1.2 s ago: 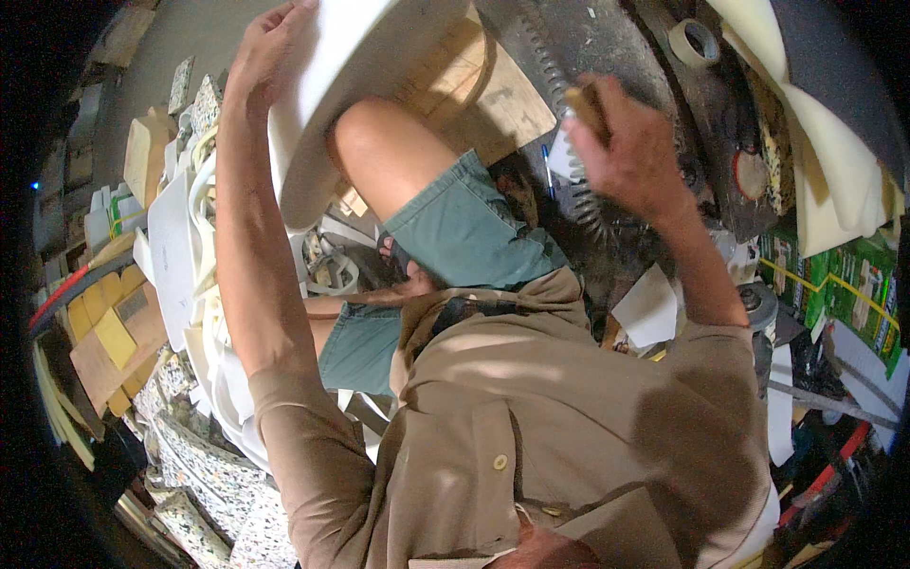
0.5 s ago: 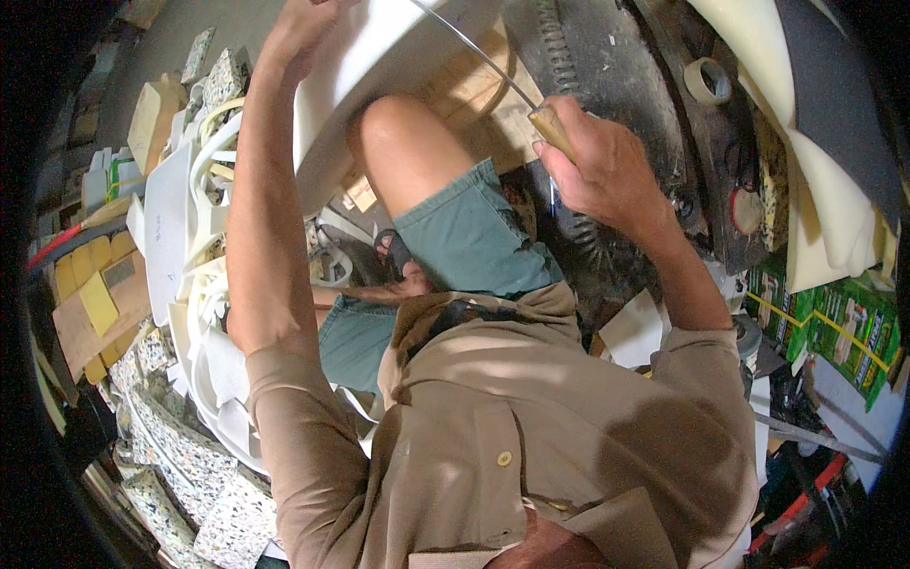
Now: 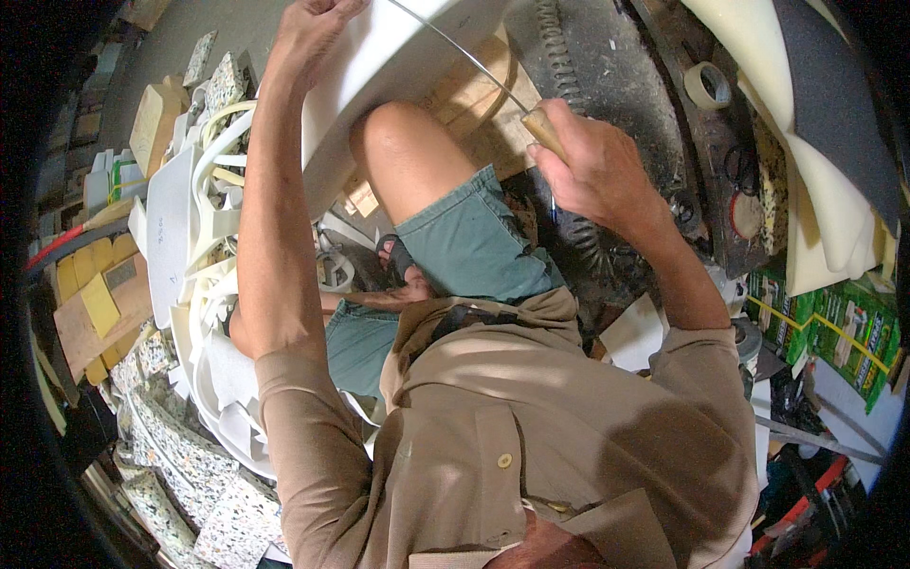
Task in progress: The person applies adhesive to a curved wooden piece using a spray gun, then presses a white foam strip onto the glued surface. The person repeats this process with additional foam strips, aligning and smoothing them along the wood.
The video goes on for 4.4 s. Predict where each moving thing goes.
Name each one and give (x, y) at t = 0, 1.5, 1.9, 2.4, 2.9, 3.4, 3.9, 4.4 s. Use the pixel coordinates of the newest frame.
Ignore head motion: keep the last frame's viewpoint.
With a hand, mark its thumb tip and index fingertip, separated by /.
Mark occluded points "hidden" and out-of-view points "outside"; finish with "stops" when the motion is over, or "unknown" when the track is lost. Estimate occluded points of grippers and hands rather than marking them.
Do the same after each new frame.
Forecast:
long knife with wooden handle: (492, 78) (481, 73) (461, 43) (457, 42) (610, 91) (625, 84) (631, 70) (631, 70)
white foam strip: (341, 68) (346, 74) (355, 63) (357, 66) (368, 47) (341, 75) (341, 75) (325, 96)
left hand: (358, 1)/(350, 12) (363, 4)/(355, 16) (365, 2)/(360, 13) (367, 0)/(361, 11) outside outside (271, 49)/(264, 52) (318, 56)/(324, 50)
right hand: (537, 152)/(554, 126) (533, 153)/(544, 126) (507, 125)/(523, 101) (512, 121)/(525, 96) (593, 154)/(610, 132) (613, 127)/(630, 126) (475, 123)/(480, 127) (377, 89)/(397, 94)

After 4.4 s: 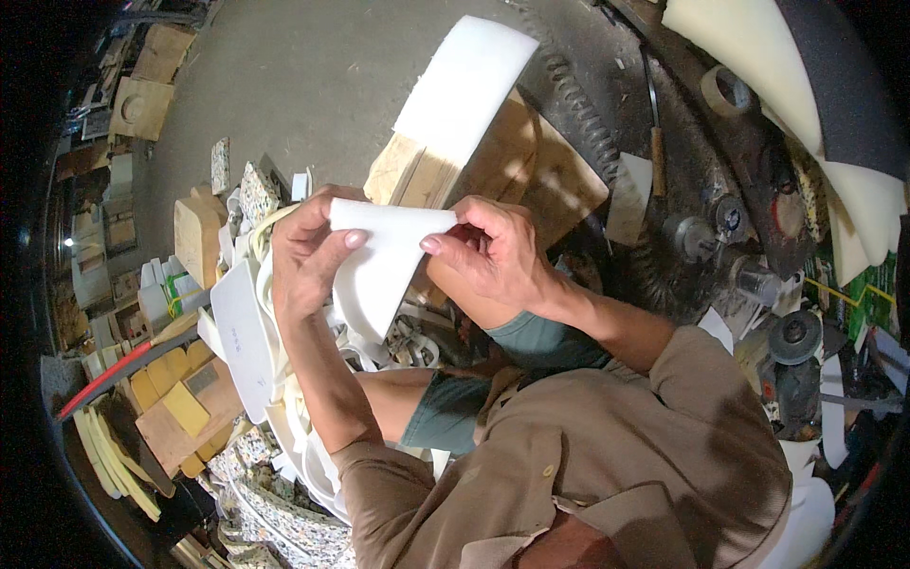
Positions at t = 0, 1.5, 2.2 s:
white foam strip: (381, 259) (402, 230) (404, 231)
left hand: (361, 232)/(361, 215) (386, 164)/(363, 161) (395, 154)/(372, 154)
right hand: (429, 242)/(448, 236) (441, 204)/(443, 225) (445, 196)/(446, 213)

